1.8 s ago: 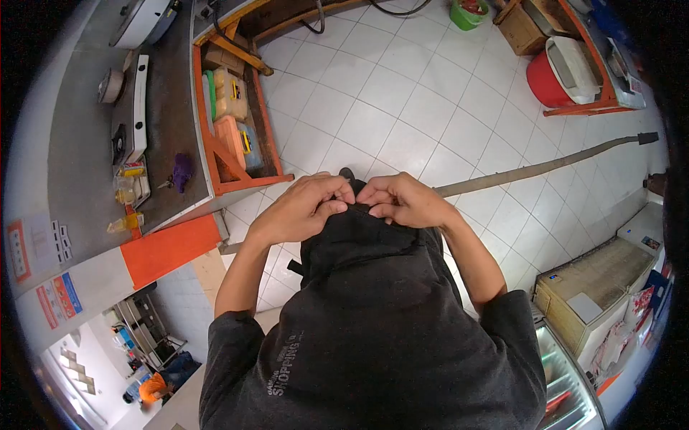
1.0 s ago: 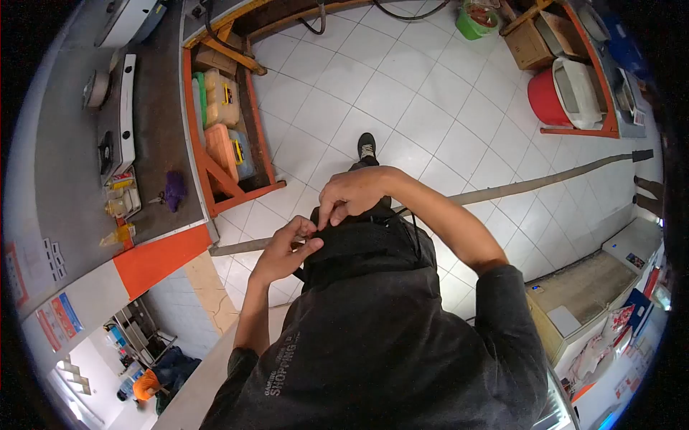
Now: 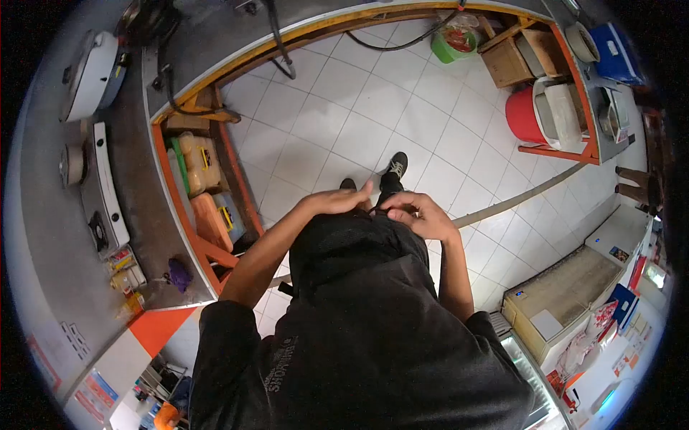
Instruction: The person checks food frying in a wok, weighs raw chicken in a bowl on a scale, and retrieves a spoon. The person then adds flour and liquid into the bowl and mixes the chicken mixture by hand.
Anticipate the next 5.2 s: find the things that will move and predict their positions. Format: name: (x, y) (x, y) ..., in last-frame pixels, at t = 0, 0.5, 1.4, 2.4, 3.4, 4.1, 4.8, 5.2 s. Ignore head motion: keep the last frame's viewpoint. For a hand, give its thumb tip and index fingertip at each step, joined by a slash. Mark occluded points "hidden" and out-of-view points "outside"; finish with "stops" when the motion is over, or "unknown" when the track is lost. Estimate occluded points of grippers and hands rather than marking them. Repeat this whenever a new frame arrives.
left hand: (372, 189)/(368, 212) (337, 192)/(340, 202) (341, 95)/(347, 93) (380, 82)/(382, 85) (391, 98)/(392, 99) (410, 87)/(417, 94) (399, 114)/(405, 117) (386, 114)/(393, 112)
right hand: (391, 218)/(385, 214) (482, 170)/(479, 167) outside unknown

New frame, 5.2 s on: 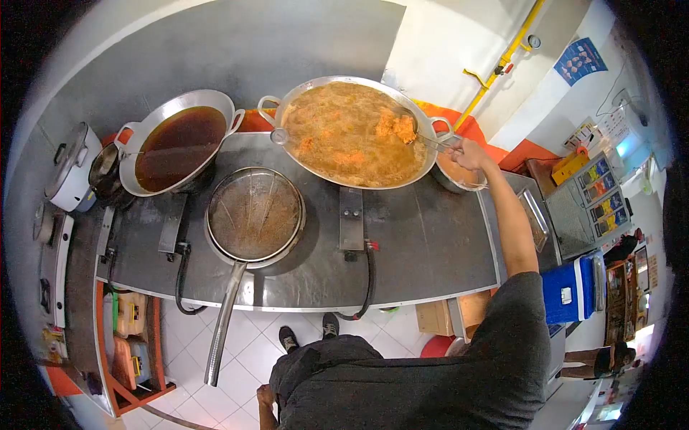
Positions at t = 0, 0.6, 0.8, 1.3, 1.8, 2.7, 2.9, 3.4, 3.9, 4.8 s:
metal mesh skimmer: (407, 128) (412, 127) (408, 134) (348, 100) (254, 219) (262, 217) stops
square stainless steel food pan: (527, 379) (527, 379) (527, 379) (527, 379) (527, 379) (527, 379) (527, 379) (527, 379) (528, 379) (538, 305)
left hand: (264, 382)/(270, 382) (266, 384)/(271, 388) (263, 381)/(266, 384) (263, 387)/(266, 390) (253, 384)/(252, 382) (293, 386)/(292, 384) (310, 389)/(305, 386) (337, 381)/(334, 379) (467, 326)/(464, 328) (518, 311)/(515, 302)
right hand: (453, 157)/(451, 153) (469, 178)/(468, 169) (474, 190)/(470, 172) (422, 222)/(427, 207) (271, 291)/(277, 281) outside outside (518, 416)/(511, 416) (522, 387)/(518, 388) (543, 316)/(547, 303)

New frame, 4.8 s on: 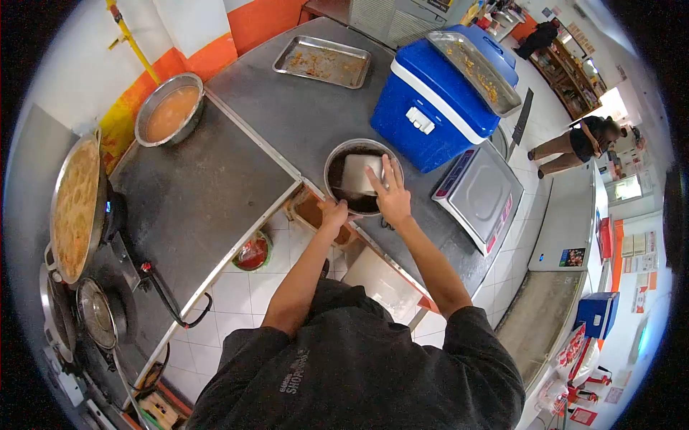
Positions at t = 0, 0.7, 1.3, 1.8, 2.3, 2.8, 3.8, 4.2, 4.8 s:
square stainless steel food pan: (362, 175) (429, 199) (439, 292) (436, 271) (436, 271) (436, 271) (441, 267) (455, 274) (557, 211)
round bowl with dark marinade: (363, 177) (371, 193) (496, 192) (492, 183) stops
clump of raw chicken pieces: hidden (424, 195) (438, 291) (436, 270) (436, 270) (436, 270) (439, 267) (450, 276) (555, 209)
left hand: (344, 200)/(335, 188) (345, 208)/(342, 182) (492, 203)/(493, 189) (500, 214)/(478, 211) (381, 350)/(372, 353) (387, 336)/(375, 335) (368, 352)/(358, 353) (394, 318)/(388, 315) (555, 244)/(538, 224)
right hand: (387, 185)/(368, 167) (454, 215)/(457, 205) (452, 311)/(449, 306) (489, 280)/(488, 281) (508, 213)/(512, 205) (507, 215)/(511, 204) (473, 280)/(467, 283) (475, 286)/(473, 279) (567, 231)/(572, 211)

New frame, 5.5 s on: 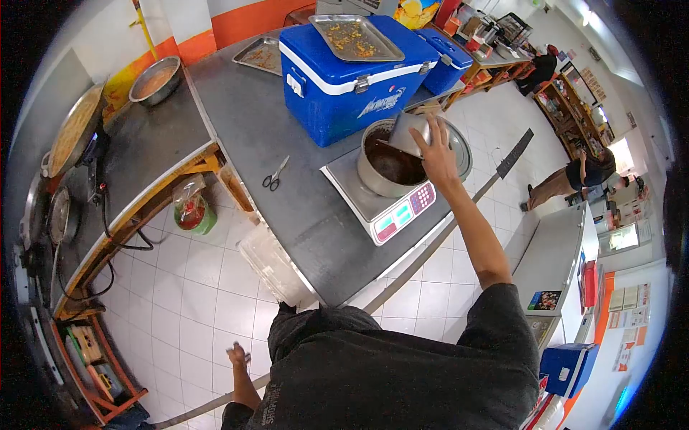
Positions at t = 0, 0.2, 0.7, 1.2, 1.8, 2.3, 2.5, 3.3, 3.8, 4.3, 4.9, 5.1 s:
square stainless steel food pan: (412, 133) (410, 132) (417, 127) (410, 135) (409, 132) (427, 139) (426, 148) (415, 136) (413, 136) (414, 138) (423, 137) (426, 128)
left hand: (234, 343)/(233, 348) (243, 350)/(245, 354) (237, 326)/(231, 327) (242, 345)/(238, 344) (238, 339)/(231, 338) (276, 208)/(288, 207) (361, 114)/(388, 159) (421, 147)/(408, 104) (415, 150)/(412, 103) (414, 160)/(410, 109) (427, 153)/(423, 101) (430, 149)/(422, 96)
right hand: (431, 150)/(413, 128) (429, 150)/(410, 129) (438, 146)/(419, 125) (432, 151)/(410, 130) (432, 148)/(413, 124) (456, 141)/(463, 133) (460, 147)/(464, 131) (433, 143)/(438, 113) (427, 149)/(437, 115) (430, 156)/(438, 116) (449, 119)/(469, 85) (444, 126)/(461, 97)

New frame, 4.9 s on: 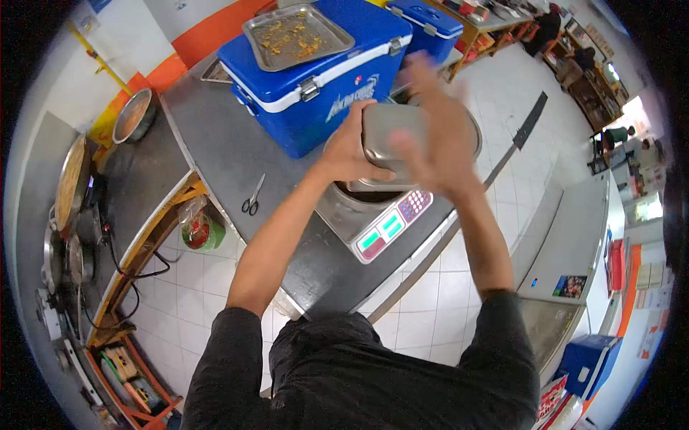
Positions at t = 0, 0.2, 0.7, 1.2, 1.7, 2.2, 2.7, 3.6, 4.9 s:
square stainless steel food pan: (391, 143) (387, 137) (344, 106) (249, 173) (270, 299) (264, 325) (217, 356) (218, 386) (151, 420)
round bowl with dark marinade: (366, 192) (366, 192) (366, 192) (366, 192) (366, 192) (366, 192) (297, 222) (180, 192) hidden
clump of raw chicken pieces: hidden hidden (361, 168) (361, 168) (361, 168) (361, 168) (358, 176) (237, 151) hidden
left hand: (389, 172)/(375, 101) (391, 167)/(372, 95) (306, 106)/(332, 101) (260, 174)/(284, 162) (272, 295)/(292, 283) (260, 323)/(287, 313) (204, 362)/(214, 349) (222, 403)/(218, 391) outside/(161, 426)
right hand: (393, 135)/(419, 72) (389, 145)/(412, 93) (496, 144)/(482, 136) (463, 234)/(456, 232) (419, 260)/(414, 262) (397, 195)/(397, 199) (367, 211)/(360, 204) (226, 171)/(229, 177) (145, 415)/(150, 416)

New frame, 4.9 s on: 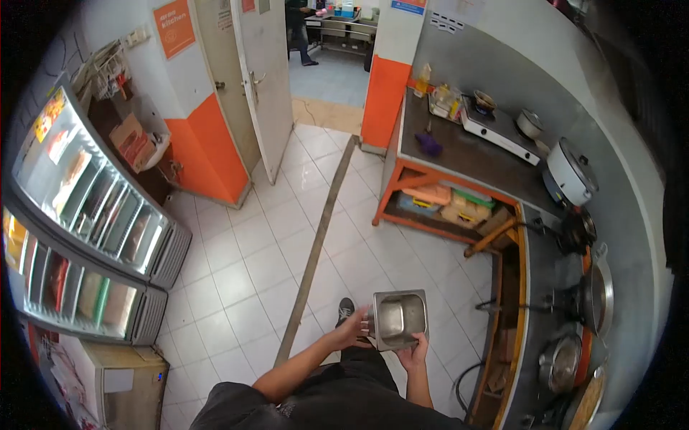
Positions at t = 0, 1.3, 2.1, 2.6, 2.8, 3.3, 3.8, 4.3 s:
square stainless steel food pan: (401, 319) (329, 67) (328, 33) (336, 29) (341, 25) (356, 23) (371, 20) (385, 25)
left hand: (364, 307)/(379, 321) (315, 67)/(313, 84) (318, 37)/(322, 45) (328, 29)/(333, 37) (334, 24)/(339, 31) (349, 26)/(354, 32) (364, 19)/(367, 24) (353, 38)/(355, 41)
right hand: (414, 333)/(404, 324) (344, 69)/(336, 76) (335, 34)/(334, 40) (341, 35)/(344, 36) (345, 32)/(347, 32) (362, 23)/(362, 28) (378, 22)/(376, 25) (387, 28)/(387, 30)

